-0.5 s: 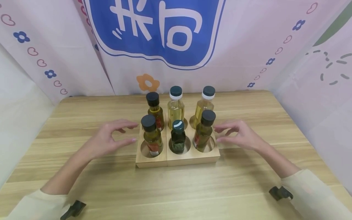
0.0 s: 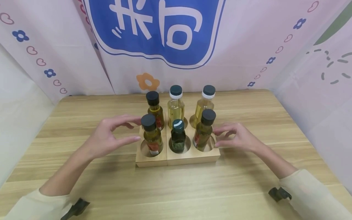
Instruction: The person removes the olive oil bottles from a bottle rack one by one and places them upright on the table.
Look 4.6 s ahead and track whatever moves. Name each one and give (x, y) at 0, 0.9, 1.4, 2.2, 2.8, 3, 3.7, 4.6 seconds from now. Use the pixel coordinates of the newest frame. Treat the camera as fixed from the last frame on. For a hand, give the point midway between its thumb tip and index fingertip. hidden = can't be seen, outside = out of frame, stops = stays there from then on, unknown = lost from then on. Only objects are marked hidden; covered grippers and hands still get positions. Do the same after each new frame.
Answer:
olive oil bottle with red label and black cap: (152, 137) (153, 137) (153, 137) (153, 136) (152, 135) (151, 134) (147, 129) (139, 121)
left hand: (137, 130) (144, 122) (146, 122) (148, 121) (148, 120) (146, 119) (140, 109) (128, 95)

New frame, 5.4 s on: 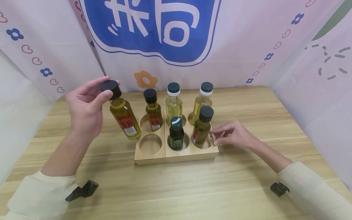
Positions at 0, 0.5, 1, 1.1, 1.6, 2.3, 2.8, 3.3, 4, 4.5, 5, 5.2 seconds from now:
olive oil bottle with red label and black cap: (123, 112) (118, 109) (117, 105) (117, 104) (119, 103) (114, 98) (111, 97) (107, 96) stops
left hand: (107, 84) (103, 82) (102, 79) (103, 79) (103, 77) (98, 74) (94, 74) (91, 72) (90, 73) stops

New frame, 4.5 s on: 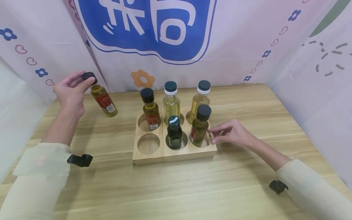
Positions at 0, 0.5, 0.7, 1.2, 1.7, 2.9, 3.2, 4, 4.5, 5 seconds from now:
left hand: (85, 73) (85, 74) (84, 75) (81, 77) (81, 78) (130, 93) (138, 93) (144, 94) stops

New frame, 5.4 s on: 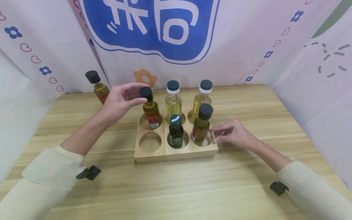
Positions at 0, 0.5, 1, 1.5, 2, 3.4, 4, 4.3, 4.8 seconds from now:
olive oil bottle with red label and black cap: (151, 109) (150, 109) (151, 109) (145, 106) (136, 101) (120, 93) (118, 94) (119, 94) (121, 95)
left hand: (143, 94) (143, 94) (144, 93) (138, 87) (124, 75) (105, 65) (104, 68) (105, 68) (108, 71)

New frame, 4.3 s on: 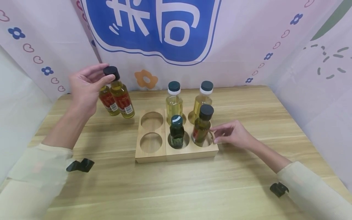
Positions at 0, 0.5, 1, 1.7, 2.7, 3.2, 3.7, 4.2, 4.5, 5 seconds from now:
left hand: (107, 69) (110, 71) (111, 73) (110, 73) (113, 74) (115, 74) (116, 74) (116, 75) (116, 74) (111, 71)

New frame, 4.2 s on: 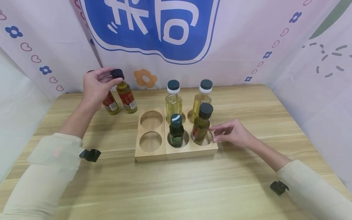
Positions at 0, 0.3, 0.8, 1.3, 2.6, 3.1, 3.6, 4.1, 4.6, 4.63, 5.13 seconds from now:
left hand: (115, 74) (114, 73) (110, 70) (115, 71) (148, 97) (155, 106) (163, 114) (167, 118) (171, 123) (172, 123) (174, 126)

